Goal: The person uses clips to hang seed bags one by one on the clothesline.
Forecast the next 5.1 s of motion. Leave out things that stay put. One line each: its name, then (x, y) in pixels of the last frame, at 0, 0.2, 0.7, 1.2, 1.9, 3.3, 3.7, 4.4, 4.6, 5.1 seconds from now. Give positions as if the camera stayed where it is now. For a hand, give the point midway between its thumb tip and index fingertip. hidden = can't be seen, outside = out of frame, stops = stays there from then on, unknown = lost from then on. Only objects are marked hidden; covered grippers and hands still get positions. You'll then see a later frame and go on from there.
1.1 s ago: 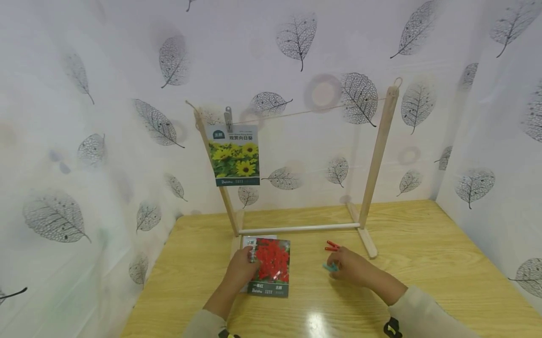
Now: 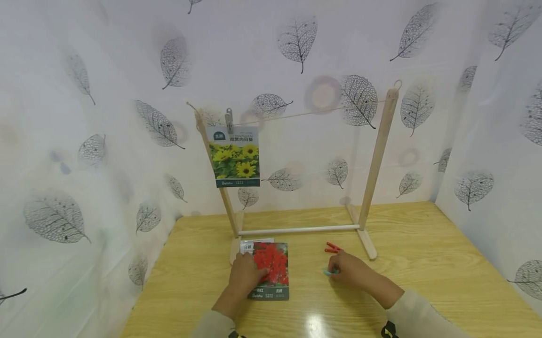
red flower seed packet: (269, 270) (269, 270) (269, 271) (269, 271) (270, 271) (271, 271) (272, 270) (275, 267) (275, 265) (276, 262)
right hand: (329, 278) (329, 277) (329, 278) (329, 276) (328, 273) (327, 263) stops

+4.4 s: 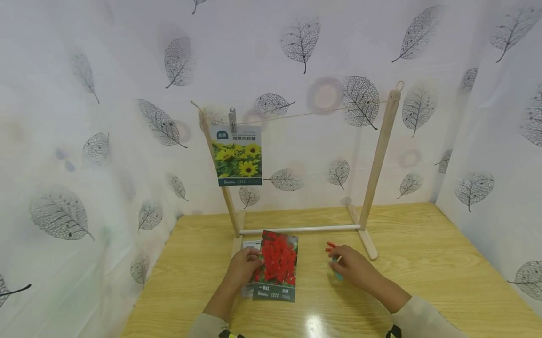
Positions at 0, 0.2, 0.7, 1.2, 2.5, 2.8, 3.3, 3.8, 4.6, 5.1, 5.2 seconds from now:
red flower seed packet: (276, 266) (277, 264) (277, 261) (278, 259) (278, 251) (277, 249) (277, 247) (277, 245) (279, 240) stops
blue clothespin: (337, 272) (337, 271) (337, 270) (338, 268) (339, 265) (339, 263) (339, 260) (340, 257) (342, 253) (343, 247) (343, 247)
left hand: (263, 260) (263, 258) (263, 256) (264, 253) (261, 249) (261, 247) (261, 245) (260, 243) (262, 238) stops
right hand: (329, 261) (329, 261) (329, 259) (330, 257) (331, 255) (331, 254) (332, 251) (334, 248) (336, 243) (337, 238) (337, 237)

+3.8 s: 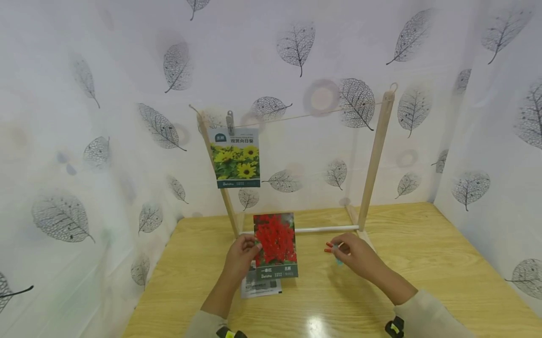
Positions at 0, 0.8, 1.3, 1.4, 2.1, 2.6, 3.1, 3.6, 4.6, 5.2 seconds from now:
red flower seed packet: (275, 246) (277, 241) (277, 240) (276, 239) (275, 235) (275, 232) (274, 231) (274, 229) (273, 224) (272, 221)
blue clothespin: (338, 257) (340, 253) (341, 247) (341, 247) (340, 242) (340, 234) (339, 232) (338, 228) (339, 217) (338, 212)
left hand: (259, 243) (261, 239) (260, 238) (260, 237) (259, 234) (258, 232) (257, 231) (257, 229) (256, 223) (254, 221)
right hand: (332, 248) (334, 243) (334, 238) (334, 237) (335, 233) (334, 228) (333, 224) (334, 220) (334, 210) (333, 205)

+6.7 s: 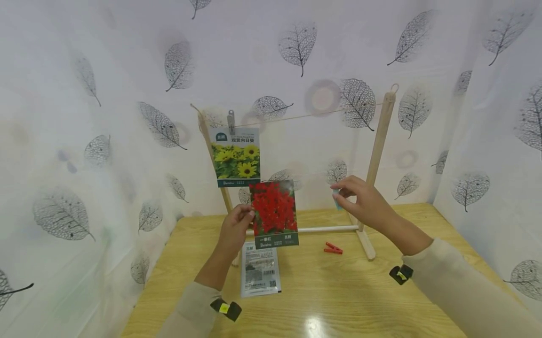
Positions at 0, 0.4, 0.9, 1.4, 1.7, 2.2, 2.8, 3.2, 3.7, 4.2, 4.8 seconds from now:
red flower seed packet: (274, 214) (275, 212) (273, 209) (273, 207) (274, 205) (275, 201) (278, 196) (278, 191) (279, 186) (278, 175) (275, 165)
blue clothespin: (337, 199) (336, 195) (334, 190) (332, 183) (330, 179) (325, 172) (319, 169) (314, 166) (312, 161) (306, 150) (300, 136)
left hand: (254, 212) (255, 209) (253, 207) (253, 205) (254, 203) (254, 199) (257, 194) (257, 190) (258, 185) (257, 175) (253, 165)
right hand: (332, 193) (332, 189) (330, 184) (328, 177) (327, 173) (321, 167) (315, 164) (310, 161) (307, 158) (302, 147) (298, 132)

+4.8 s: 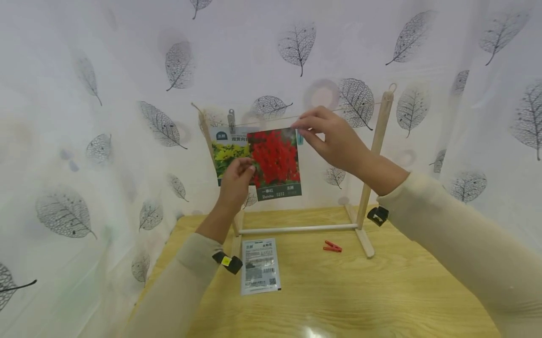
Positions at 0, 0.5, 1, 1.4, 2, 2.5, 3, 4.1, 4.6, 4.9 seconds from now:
blue clothespin: (300, 135) (295, 125) (289, 114) (284, 112) (283, 110) (282, 110) (281, 113) (280, 122) (279, 126) (280, 126)
right hand: (297, 131) (293, 118) (286, 107) (281, 104) (279, 101) (280, 99) (279, 103) (276, 112) (276, 116) (275, 117)

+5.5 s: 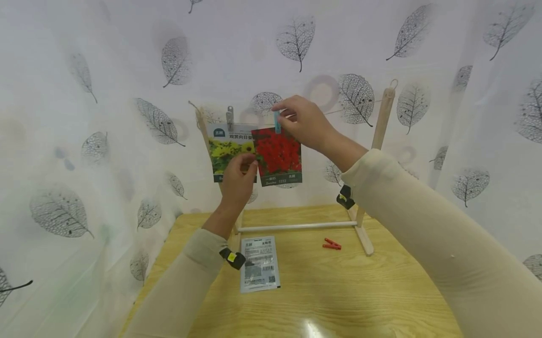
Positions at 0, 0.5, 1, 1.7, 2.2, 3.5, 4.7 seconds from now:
left hand: (256, 159) (256, 159) (256, 161) (257, 163) (257, 165) (257, 173) (257, 182)
right hand: (274, 113) (274, 112) (281, 116) (285, 129) (289, 136) (304, 152) (312, 167)

